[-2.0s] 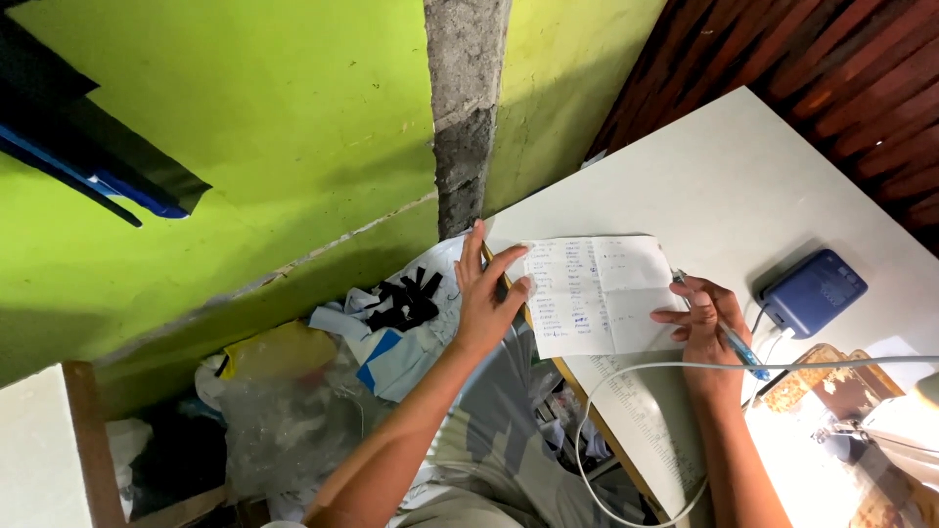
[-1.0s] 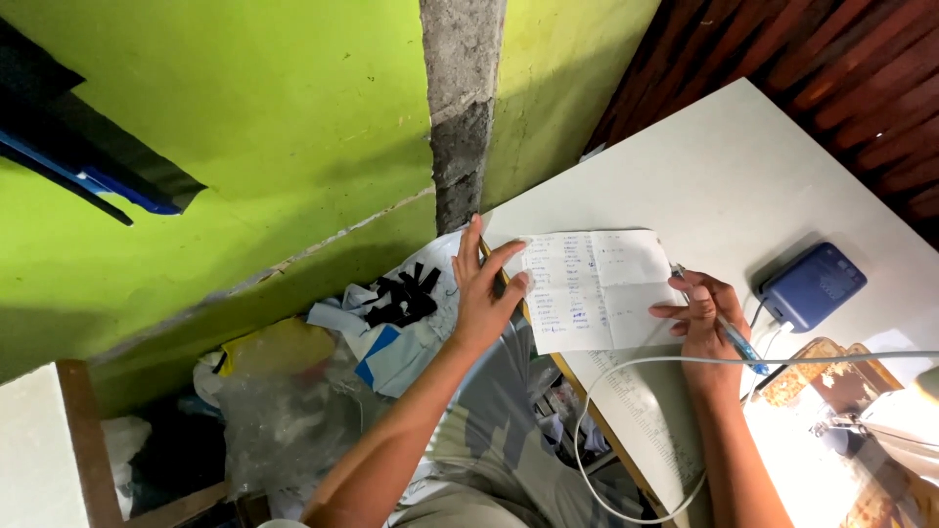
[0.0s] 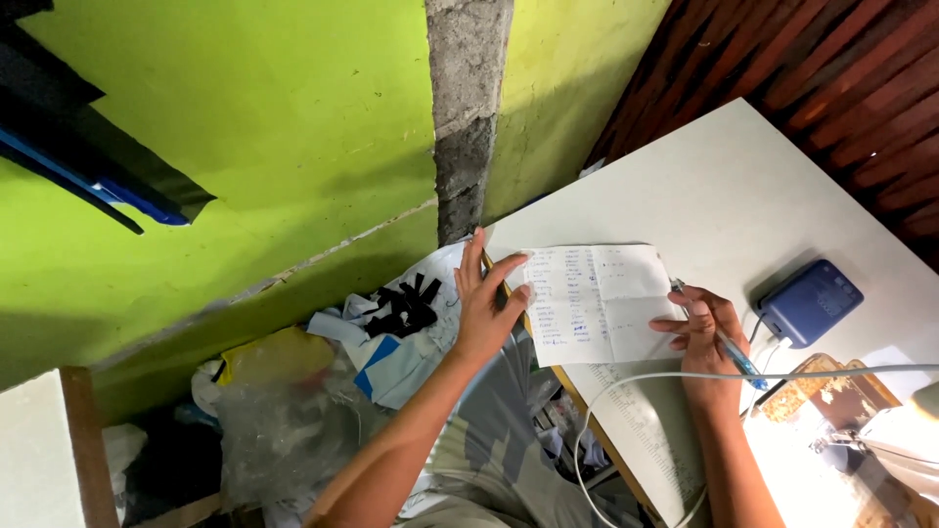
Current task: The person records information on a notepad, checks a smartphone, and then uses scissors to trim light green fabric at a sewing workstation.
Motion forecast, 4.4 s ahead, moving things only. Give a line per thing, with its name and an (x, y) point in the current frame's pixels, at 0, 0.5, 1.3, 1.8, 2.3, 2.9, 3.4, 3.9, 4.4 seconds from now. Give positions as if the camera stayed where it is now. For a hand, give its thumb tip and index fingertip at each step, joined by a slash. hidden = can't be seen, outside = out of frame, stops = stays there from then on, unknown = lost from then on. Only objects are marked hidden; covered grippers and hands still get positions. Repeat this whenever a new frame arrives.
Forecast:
clear and blue ballpoint pen: (719, 334) (718, 335) (777, 335) (665, 284) (677, 292) (666, 292) stops
clear and blue pen cap: (751, 373) (751, 374) (824, 394) (717, 304) (726, 311) (717, 304) stops
right hand: (704, 297)/(686, 290) (704, 297)/(685, 289) (748, 288)/(740, 275) (619, 272)/(616, 262) (631, 277)/(626, 268) (624, 281)/(614, 277) (626, 278)/(616, 272) (619, 282)/(610, 276) (619, 281)/(610, 281)

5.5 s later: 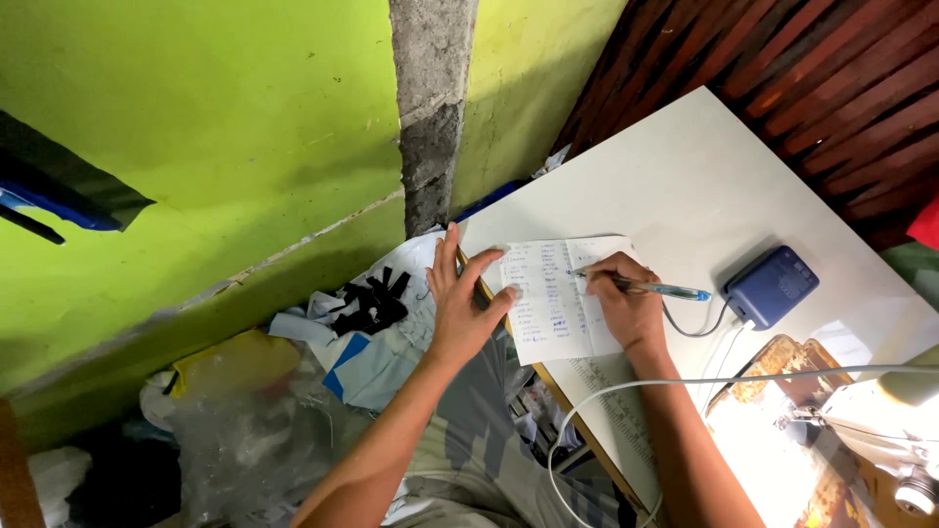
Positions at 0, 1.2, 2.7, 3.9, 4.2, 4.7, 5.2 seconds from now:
clear and blue ballpoint pen: (640, 285) (640, 284) (636, 284) (636, 284) (636, 283) (637, 284) (674, 281)
clear and blue pen cap: (690, 293) (690, 292) (685, 294) (684, 294) (685, 293) (686, 293) (727, 302)
right hand: (592, 274)/(584, 274) (600, 273)/(587, 271) (592, 272)/(582, 270) (593, 271)/(583, 270) (593, 272)/(583, 269) (595, 270)/(583, 269) (634, 260)/(623, 249)

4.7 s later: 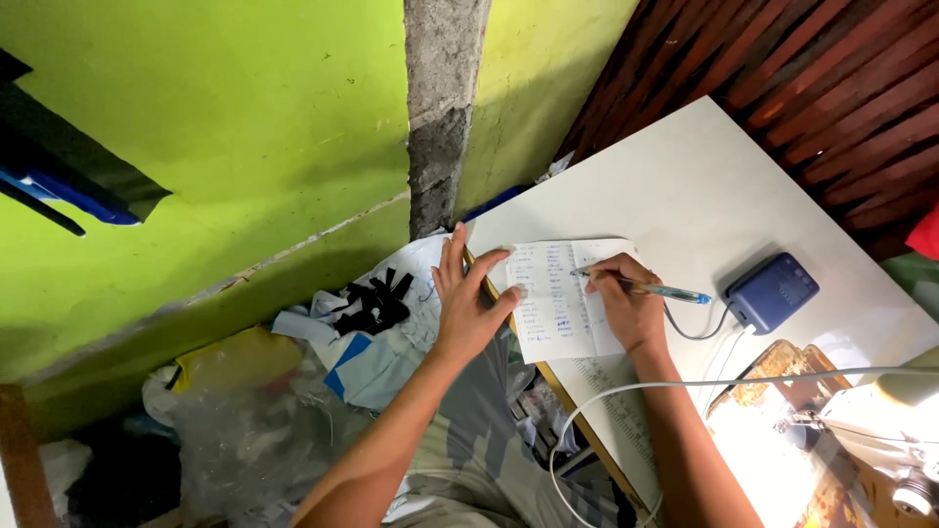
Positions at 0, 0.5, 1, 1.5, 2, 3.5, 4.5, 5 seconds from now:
small notepad with dark cover and white pages: (575, 299) (579, 299) (579, 300) (577, 300) (542, 304) (502, 333) (557, 313) (509, 322)
clear and blue ballpoint pen: (641, 286) (678, 283) (678, 287) (672, 286) (641, 288) (626, 314) (631, 269) (615, 261)
clear and blue pen cap: (690, 296) (730, 305) (720, 311) (690, 312) (659, 314) (654, 338) (638, 234) (589, 238)
left hand: (519, 290)/(511, 254) (520, 290)/(512, 256) (522, 290)/(513, 254) (506, 280)/(508, 253) (469, 315)/(485, 313) (475, 318)/(488, 327) (515, 301)/(554, 285) (522, 269)/(540, 267)
right hand: (600, 272)/(588, 270) (639, 262)/(629, 251) (637, 262)/(625, 250) (657, 251)/(642, 234) (618, 258)/(601, 245) (586, 266)/(561, 258) (588, 292)/(576, 291) (622, 271)/(606, 263)

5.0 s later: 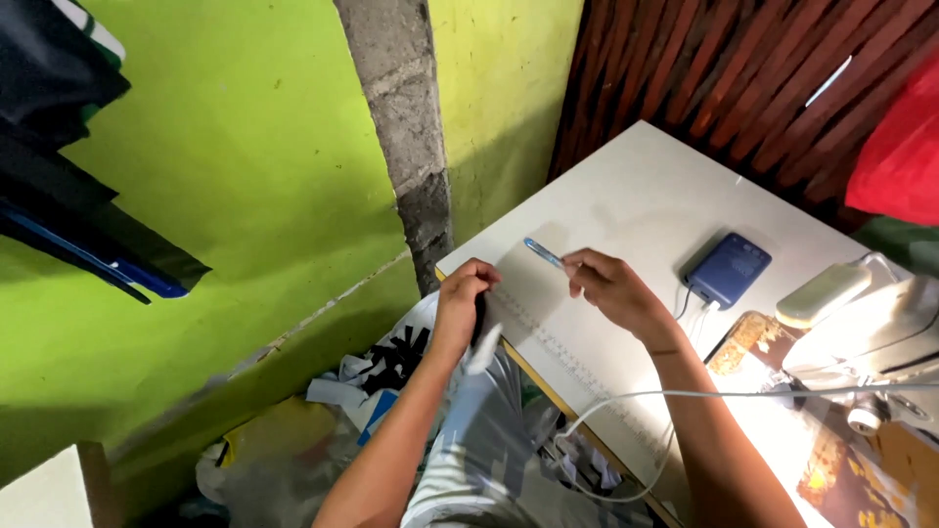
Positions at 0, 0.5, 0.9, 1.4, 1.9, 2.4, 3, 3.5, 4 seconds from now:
small notepad with dark cover and white pages: (483, 331) (473, 352) (451, 356) (453, 357) (457, 362) (493, 381) (490, 347) (370, 517) (126, 517)
clear and blue ballpoint pen: (565, 264) (542, 289) (568, 257) (568, 256) (546, 270) (601, 248) (662, 262) (844, 424) (420, 351)
clear and blue pen cap: (538, 249) (505, 281) (489, 281) (495, 280) (495, 286) (585, 294) hidden hidden hidden
left hand: (485, 284)/(500, 280) (512, 282)/(515, 289) (484, 282)/(490, 277) (488, 279)/(499, 279) (493, 284)/(501, 286) (506, 298)/(516, 291) (485, 262)/(499, 270) (353, 370)/(371, 371) (23, 321)/(84, 339)
right hand: (571, 271)/(560, 268) (547, 294)/(544, 297) (557, 259)/(559, 262) (591, 245)/(581, 248) (552, 267)/(543, 264) (581, 251)/(575, 263) (657, 275)/(649, 277) (863, 460)/(865, 478) (484, 397)/(417, 368)

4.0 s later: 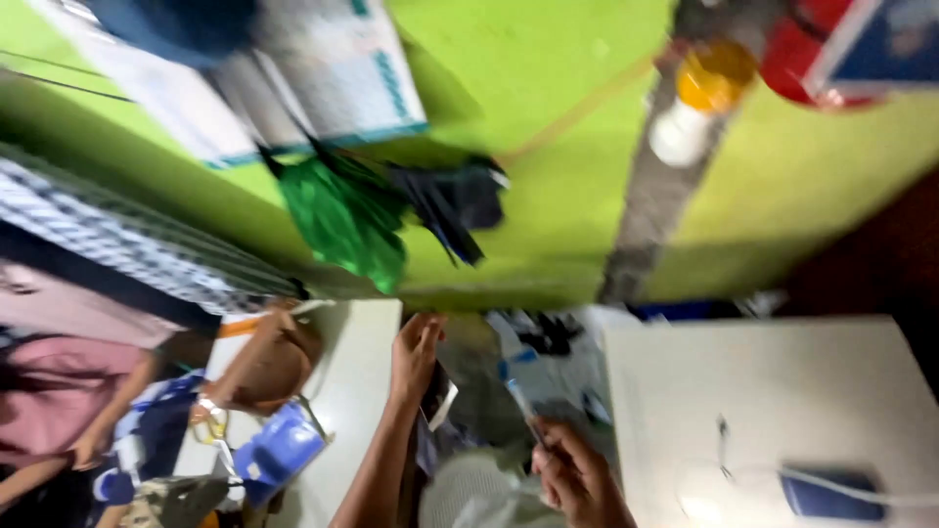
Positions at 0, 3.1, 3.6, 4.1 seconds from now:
small notepad with dark cover and white pages: (437, 396) outside outside outside
small dark blue zip bag: (169, 26) outside outside outside
left hand: (438, 321)/(445, 329) outside outside outside

